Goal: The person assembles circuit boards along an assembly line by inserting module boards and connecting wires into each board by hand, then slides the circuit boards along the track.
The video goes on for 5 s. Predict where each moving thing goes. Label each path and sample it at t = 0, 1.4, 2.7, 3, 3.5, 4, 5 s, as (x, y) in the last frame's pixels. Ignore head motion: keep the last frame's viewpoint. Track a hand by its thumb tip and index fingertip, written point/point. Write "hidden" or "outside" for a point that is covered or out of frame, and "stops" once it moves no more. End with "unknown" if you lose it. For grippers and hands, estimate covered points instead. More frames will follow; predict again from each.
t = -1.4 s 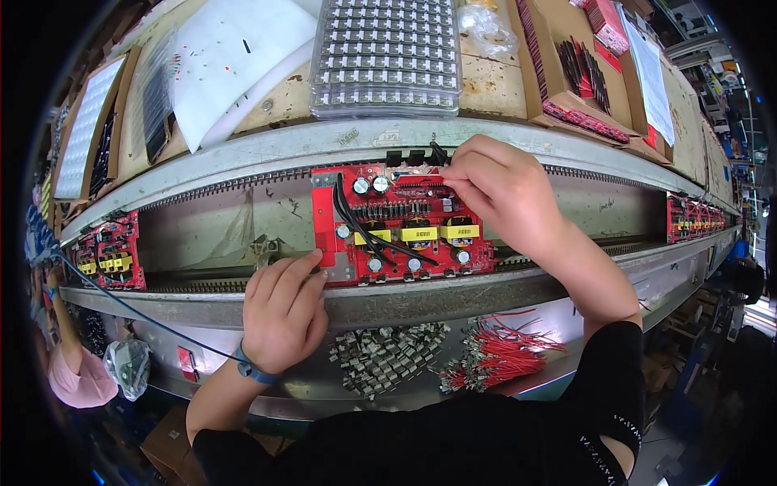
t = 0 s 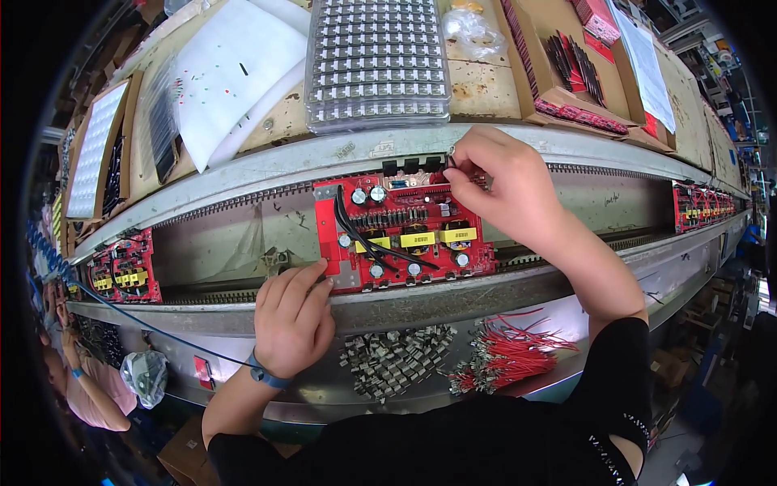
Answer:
black wire with metal terminal: (450, 160) (455, 141) stops
right hand: (454, 172)/(468, 165) (468, 131)/(489, 143) (484, 116)/(494, 131) (483, 116)/(494, 129) (483, 116)/(493, 130) (484, 113)/(493, 127) (480, 113)/(489, 122)

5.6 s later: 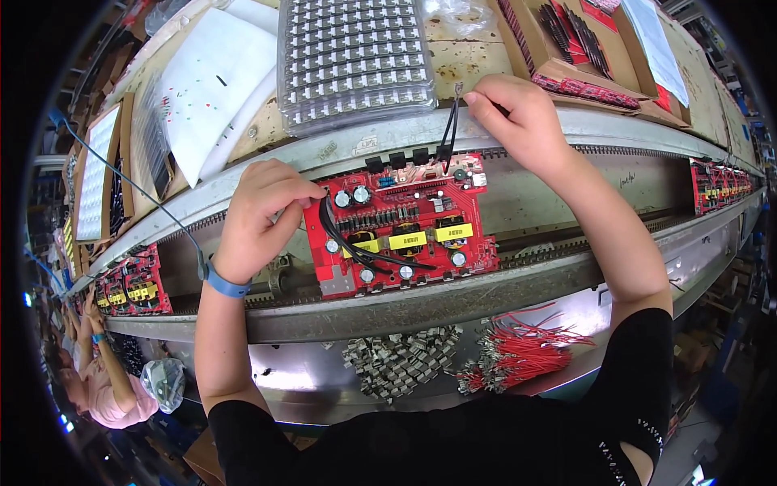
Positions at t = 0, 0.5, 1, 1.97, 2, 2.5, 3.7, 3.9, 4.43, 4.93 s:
left hand: (296, 200)/(316, 195) (300, 202)/(315, 194) (298, 200)/(315, 192) (325, 227)/(331, 184) (326, 229)/(330, 184) (337, 232)/(334, 185) (388, 336)/(397, 303) (391, 335)/(402, 300) (386, 335)/(401, 300) (325, 307)/(324, 276)
right hand: (471, 99)/(482, 104) (469, 100)/(480, 104) (466, 98)/(477, 103) (460, 94)/(472, 98) (462, 94)/(474, 98) (469, 90)/(481, 96) (476, 100)/(490, 105) (531, 174)/(536, 170) (532, 355)/(531, 342) (537, 352)/(543, 345)

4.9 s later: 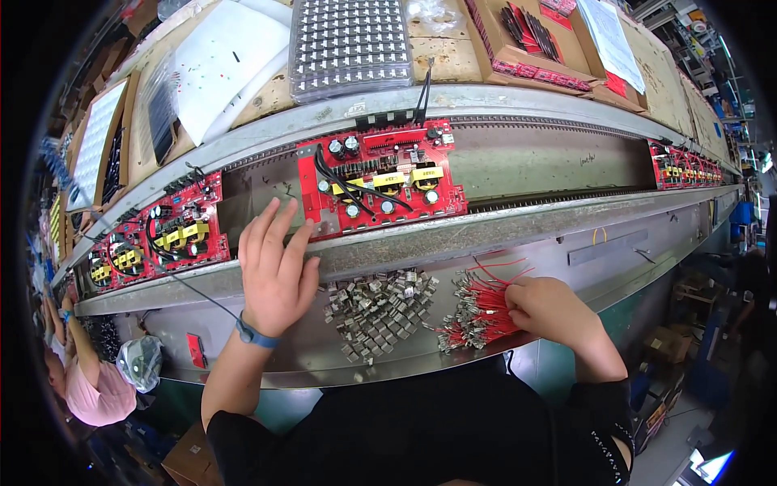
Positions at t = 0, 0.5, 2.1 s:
red wire with metal terminal: hidden (508, 142) (477, 124)
right hand: (513, 312)/(518, 305) (497, 165)/(497, 164) (459, 147)/(464, 138)

